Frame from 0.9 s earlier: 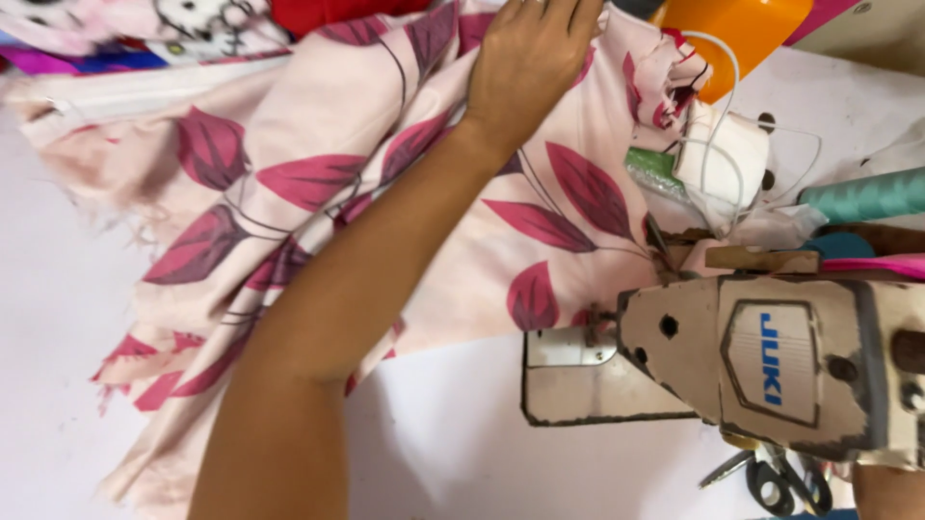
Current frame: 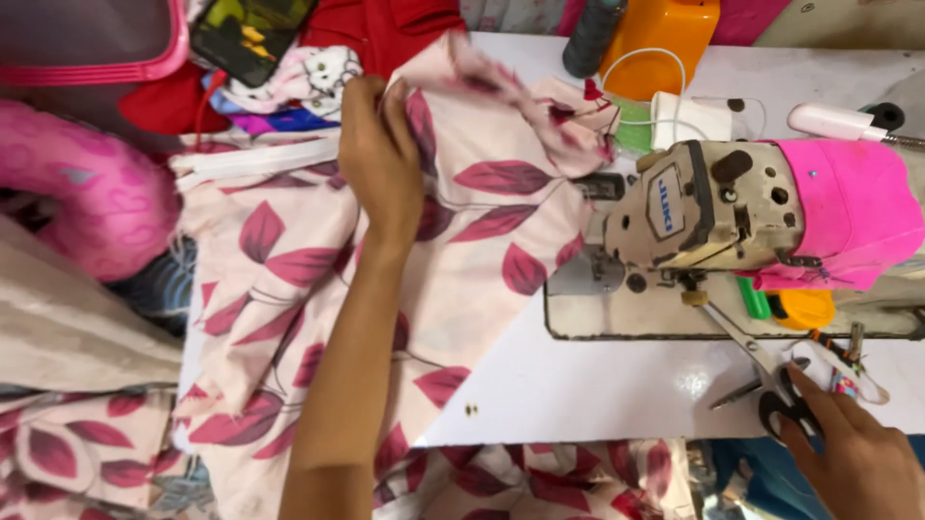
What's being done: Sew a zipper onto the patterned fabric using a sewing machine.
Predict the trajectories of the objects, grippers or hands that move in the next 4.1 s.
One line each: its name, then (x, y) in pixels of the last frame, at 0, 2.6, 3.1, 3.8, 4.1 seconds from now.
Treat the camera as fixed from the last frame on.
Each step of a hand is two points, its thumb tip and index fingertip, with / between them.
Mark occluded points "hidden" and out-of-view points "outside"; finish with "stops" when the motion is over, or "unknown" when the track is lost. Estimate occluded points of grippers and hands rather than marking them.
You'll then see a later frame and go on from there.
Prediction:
pink leaf-print fabric with white zipper: (405, 274) (437, 273) (430, 264) (400, 227) (400, 227)
black-handled scissors: (769, 376) hidden hidden (638, 408) (638, 436)
left hand: (391, 88)/(390, 99) (481, 125)/(460, 84) (546, 126)/(537, 85) (590, 409)/(603, 366) (532, 432)/(523, 406)

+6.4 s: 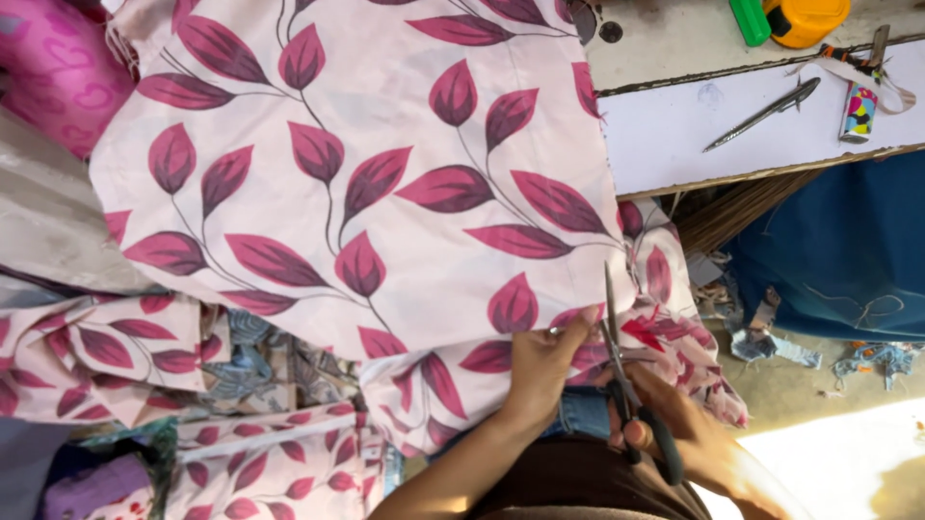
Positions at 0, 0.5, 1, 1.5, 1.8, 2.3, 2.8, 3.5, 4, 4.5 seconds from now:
pink leaf-print fabric with white zipper: (369, 159) (365, 158) (368, 158) (372, 164) (378, 172) (387, 178) (392, 190) (397, 195) (427, 196) (457, 196)
black-handled scissors: (624, 383) (625, 376) (624, 382) (623, 386) (623, 381) (624, 376) (621, 360) (625, 324) (618, 311) (646, 283)
left hand: (592, 312)/(595, 325) (597, 321)/(597, 313) (595, 315)/(580, 344) (593, 330)/(602, 338) (600, 348)/(608, 349) (600, 373)/(609, 359) (593, 405)/(598, 389) (577, 469)/(587, 417) unknown
right hand: (635, 428)/(597, 385) (632, 418)/(600, 384) (610, 408)/(602, 402) (628, 419)/(594, 401) (616, 408)/(596, 395) (624, 405)/(600, 397) (617, 376)/(595, 368) (624, 342)/(599, 345) (610, 327)/(608, 354) (643, 289)/(625, 308)

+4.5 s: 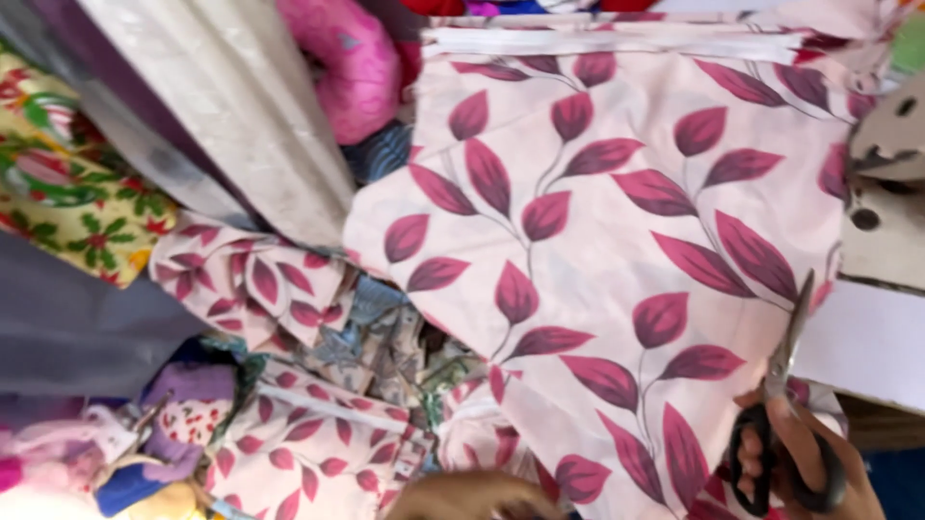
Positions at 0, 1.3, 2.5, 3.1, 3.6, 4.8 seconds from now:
pink leaf-print fabric with white zipper: (614, 238) (543, 229) (549, 218) (555, 214) (559, 214) (556, 235)
black-handled scissors: (778, 393) (714, 449) (732, 461) (723, 457) (727, 463) (722, 468)
left hand: outside/(560, 517) (677, 437)/(682, 411) (687, 420)/(696, 395) (711, 411)/(686, 365) (708, 385)/(695, 388) (683, 473)/(686, 468)
right hand: (774, 396)/(743, 407) (695, 446)/(692, 475) (705, 474)/(708, 489) (696, 467)/(692, 464) (695, 474)/(693, 479) (692, 476)/(691, 479)

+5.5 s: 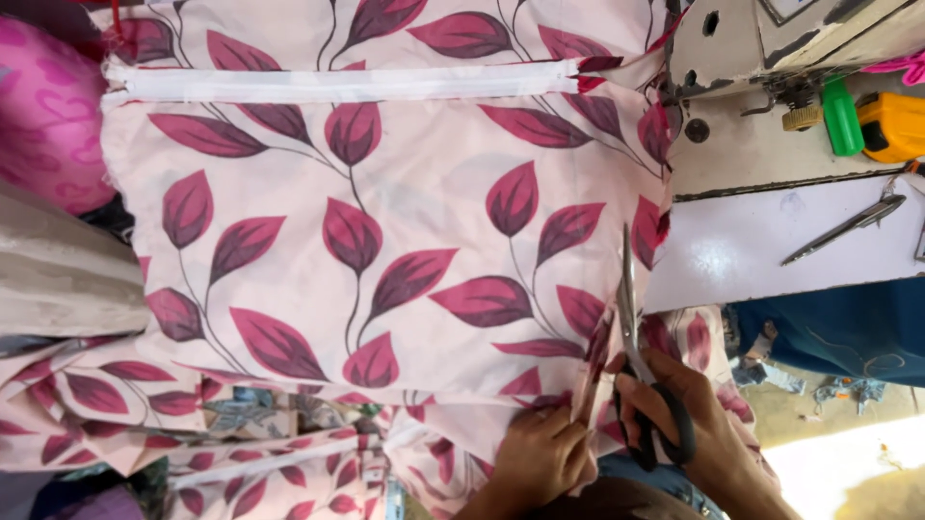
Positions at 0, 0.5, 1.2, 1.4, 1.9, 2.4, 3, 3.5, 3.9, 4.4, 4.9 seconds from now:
pink leaf-print fabric with white zipper: (397, 231) (397, 233) (398, 225) (407, 220) (424, 271) (416, 281) (413, 282) (415, 299) (419, 305) (410, 310) (444, 279)
black-handled scissors: (636, 361) (643, 320) (661, 244) (658, 242) (637, 322) (643, 328) (640, 301) (646, 275) (649, 262) (664, 249) (647, 243)
left hand: (592, 436)/(583, 439) (595, 447)/(582, 453) (592, 455)/(579, 462) (574, 477)/(586, 462) (356, 349)/(280, 285) (611, 393)/(628, 354) (606, 384)/(629, 365) (620, 394)/(630, 382) (619, 403)/(625, 387) (593, 334)/(602, 305) (613, 124)/(615, 126)
right hand: (621, 378)/(607, 377) (628, 328)/(613, 347) (648, 248)/(628, 267) (641, 242)/(628, 262) (615, 332)/(608, 348) (625, 343)/(617, 349) (632, 323)/(611, 324) (633, 289)/(621, 308) (643, 271)/(619, 283) (652, 269)/(634, 265) (624, 269)/(627, 272)

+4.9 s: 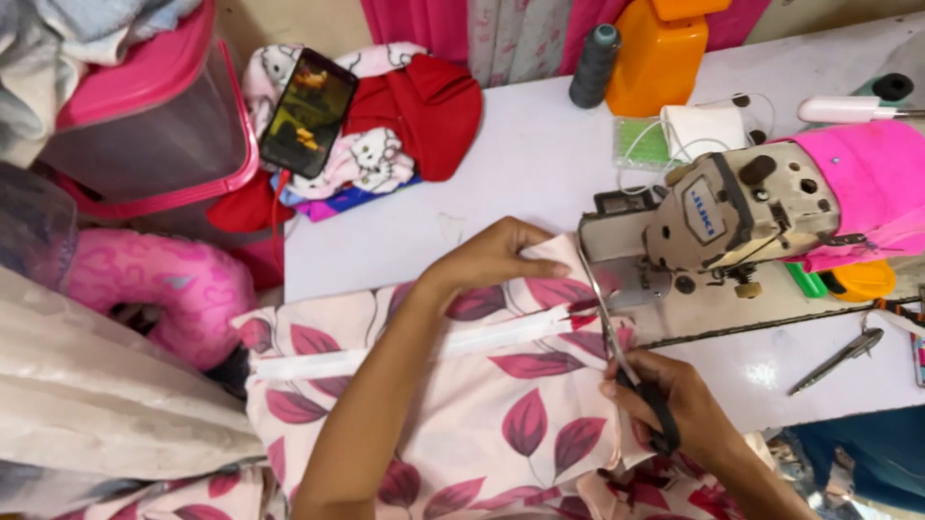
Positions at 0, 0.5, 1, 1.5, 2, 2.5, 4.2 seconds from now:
pink leaf-print fabric with white zipper: (448, 397) (453, 389) (449, 399) (450, 402) (450, 405) (440, 385) (400, 371)
left hand: (566, 275)/(571, 274) (574, 280)/(567, 289) (568, 298)/(551, 308) (572, 305)/(531, 309) (567, 310)/(527, 316) (523, 246)/(521, 251) (524, 331)/(513, 282)
right hand: (601, 384)/(607, 387) (592, 388)/(585, 361) (583, 400)/(574, 360) (585, 404)/(588, 372) (592, 380)/(596, 371) (595, 398)/(625, 361) (758, 480)/(762, 434)

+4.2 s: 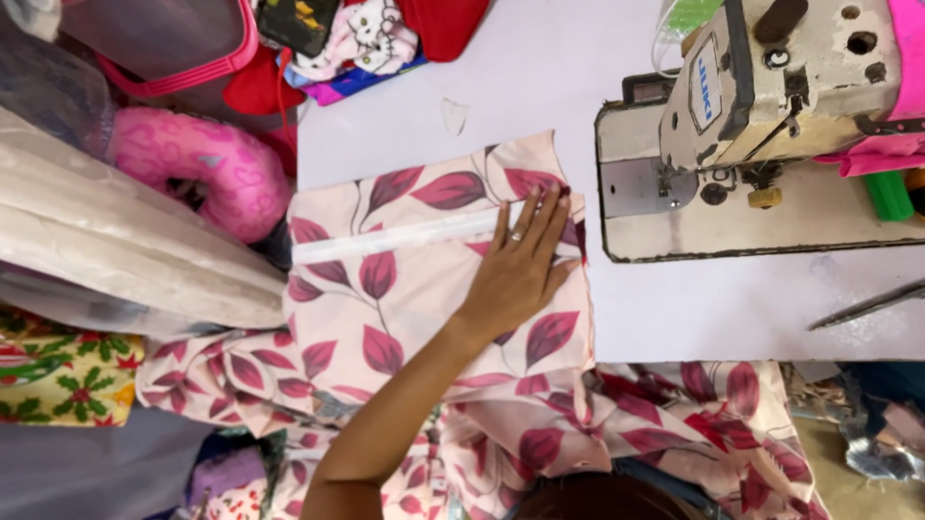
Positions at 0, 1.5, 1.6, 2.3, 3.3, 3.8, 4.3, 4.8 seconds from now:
pink leaf-print fabric with white zipper: (441, 289) (502, 304) (502, 304) (500, 305) (499, 309) stops
black-handled scissors: hidden (665, 382) (666, 383) (666, 383) (654, 365) (659, 369) (651, 348) (649, 333)
left hand: (578, 260)/(571, 203) (617, 258)/(622, 268) (619, 258)/(627, 265) (625, 243)/(629, 253) (620, 248)/(625, 258) (632, 242)/(630, 261) (624, 247)/(622, 260) (615, 224)/(625, 256)
right hand: (838, 454)/(860, 407) (655, 436)/(669, 373) (652, 431)/(671, 373) (660, 419)/(674, 380) (622, 399)/(660, 360) (629, 400)/(663, 361) (614, 382)/(656, 343) (610, 375)/(649, 333)

